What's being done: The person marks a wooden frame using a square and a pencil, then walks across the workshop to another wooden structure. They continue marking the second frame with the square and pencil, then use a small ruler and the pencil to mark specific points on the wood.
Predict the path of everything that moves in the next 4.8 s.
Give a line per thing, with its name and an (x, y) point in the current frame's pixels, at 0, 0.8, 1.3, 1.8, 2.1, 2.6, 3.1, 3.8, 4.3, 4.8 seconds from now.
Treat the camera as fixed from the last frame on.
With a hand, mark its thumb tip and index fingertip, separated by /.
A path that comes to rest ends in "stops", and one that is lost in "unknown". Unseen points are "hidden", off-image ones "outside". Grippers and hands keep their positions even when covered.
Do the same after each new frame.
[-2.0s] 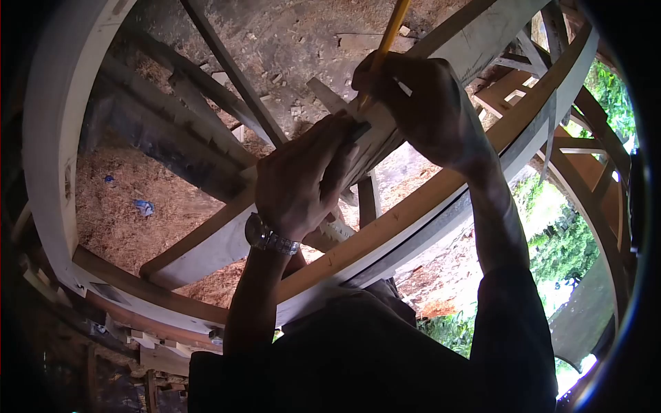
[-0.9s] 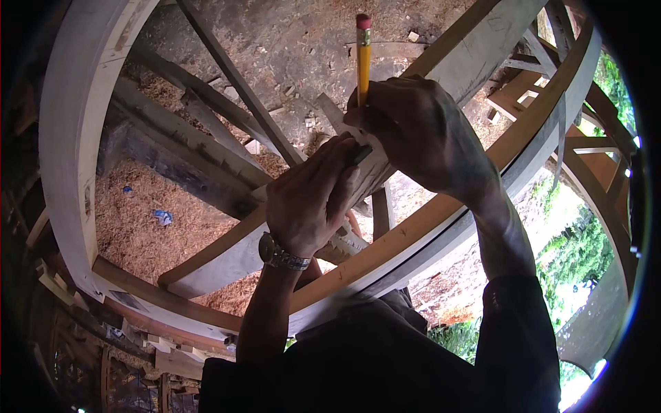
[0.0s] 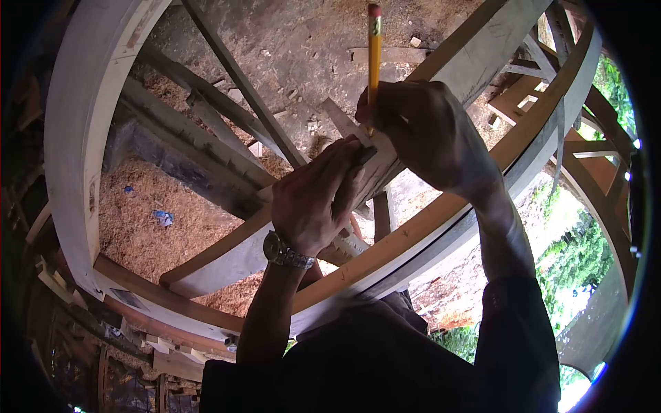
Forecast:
yellow pencil: (374, 72) (363, 74) (346, 100) (521, 111) (536, 258) (483, 315) (531, 245) (596, 172) (562, 16) outside
small try square with dark handle: (353, 135) (352, 136) (347, 135) (365, 152) (357, 143) (333, 112) (311, 120) (359, 125) (452, 43) (447, 45)
left hand: (357, 168)/(356, 141) (357, 168)/(357, 144) (355, 168)/(359, 147) (360, 169)/(360, 144) (355, 162)/(348, 137) (340, 127)/(319, 112) (314, 140)/(293, 129) (367, 140)/(362, 119) (456, 66)/(453, 49) (451, 76)/(444, 46)
right hand: (370, 110)/(369, 110) (363, 123)/(361, 115) (358, 122)/(355, 118) (484, 159)/(473, 139) (522, 269)/(505, 261) (470, 322)/(466, 319) (522, 257)/(518, 256) (583, 184)/(573, 186) (544, 29)/(539, 35) (464, 11)/(456, 11)

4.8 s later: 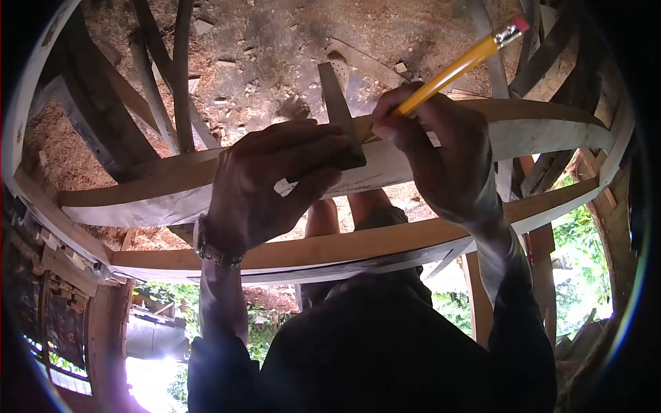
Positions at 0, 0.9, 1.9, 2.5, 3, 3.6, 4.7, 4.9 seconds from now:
yellow pencil: (444, 78) (438, 77) (419, 70) (396, 66) (380, 74) (514, 60) (502, 77) (502, 78)
small try square with dark handle: (345, 136) (344, 137) (345, 137) (344, 138) (345, 139) (379, 131) (429, 121) (429, 121)
left hand: (320, 172)/(337, 137) (327, 171)/(341, 140) (328, 171)/(345, 141) (328, 170)/(344, 141) (325, 169)/(346, 143) (361, 167)/(377, 135) (407, 157)/(426, 122) (407, 156)/(426, 121)
right hand: (387, 121)/(381, 112) (375, 122)/(379, 118) (380, 118)/(377, 115) (364, 107)/(368, 106) (354, 105)/(363, 97) (470, 67)/(455, 60) (477, 94)/(461, 91) (478, 96)/(469, 97)

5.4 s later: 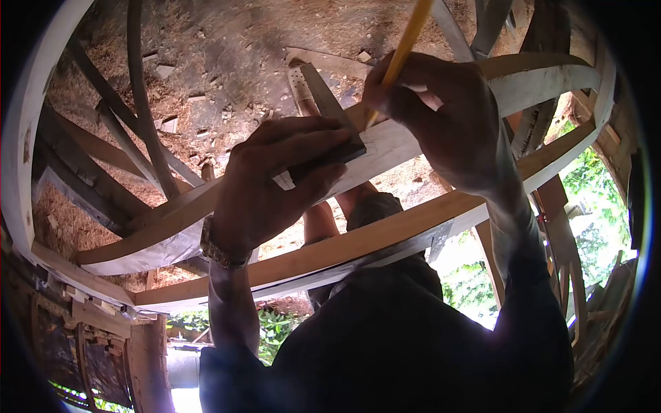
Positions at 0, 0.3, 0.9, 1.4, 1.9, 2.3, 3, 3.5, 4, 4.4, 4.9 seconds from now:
yellow pencil: (402, 54) (401, 54) (404, 54) (409, 51) (377, 82) (369, 75) (556, 81) (549, 233) (565, 201) (567, 175) (577, 136)
small try square with dark handle: (342, 128) (342, 127) (342, 127) (341, 127) (341, 132) (340, 130) (345, 126) (341, 124) (340, 96) (430, 59) (480, 73)
left hand: (334, 173)/(343, 135) (334, 172)/(343, 134) (333, 170)/(346, 134) (334, 171)/(346, 135) (330, 170)/(342, 132) (327, 170)/(339, 132) (328, 168)/(341, 136) (334, 150)/(333, 115) (346, 111)/(336, 79) (424, 87)/(430, 46) (469, 105)/(483, 84)
right hand: (372, 95)/(370, 94) (367, 101)/(366, 96) (368, 104)/(366, 97) (376, 88)/(368, 90) (357, 104)/(364, 104) (350, 104)/(362, 106) (530, 77)/(507, 67) (537, 230)/(526, 213) (559, 198)/(548, 187) (558, 170)/(545, 160) (557, 127)/(548, 114)

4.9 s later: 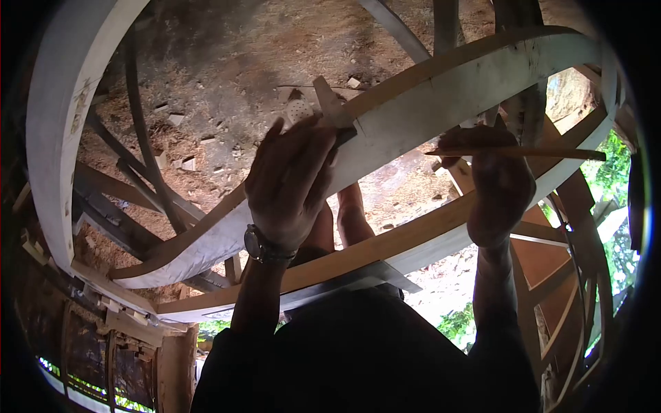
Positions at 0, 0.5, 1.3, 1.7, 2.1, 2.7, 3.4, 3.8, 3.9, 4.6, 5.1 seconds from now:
yellow pencil: (516, 152) (411, 38) (394, 36) (401, 26) (386, 33) (384, 35) (354, 78) (369, 37) (379, 38) (458, 17) (464, 14)
small try square with dark handle: (339, 117) (340, 112) (337, 109) (338, 109) (338, 110) (337, 107) (334, 109) (335, 107) (335, 108) (409, 71) (414, 67)
left hand: (334, 157)/(332, 133) (341, 158)/(333, 129) (340, 153)/(336, 125) (340, 153)/(335, 126) (338, 153)/(336, 126) (339, 152)/(335, 128) (333, 149)/(332, 124) (330, 147)/(333, 125) (335, 151)/(334, 126) (411, 115)/(414, 82) (407, 109)/(415, 79)
right hand: (472, 149)/(459, 132) (362, 85)/(355, 78) (358, 89)/(356, 83) (367, 72)/(366, 73) (354, 82)/(361, 83) (355, 82)/(358, 80) (349, 90)/(354, 89) (350, 79)/(359, 87) (366, 65)/(370, 76) (441, 28)/(438, 26) (446, 39)/(443, 32)

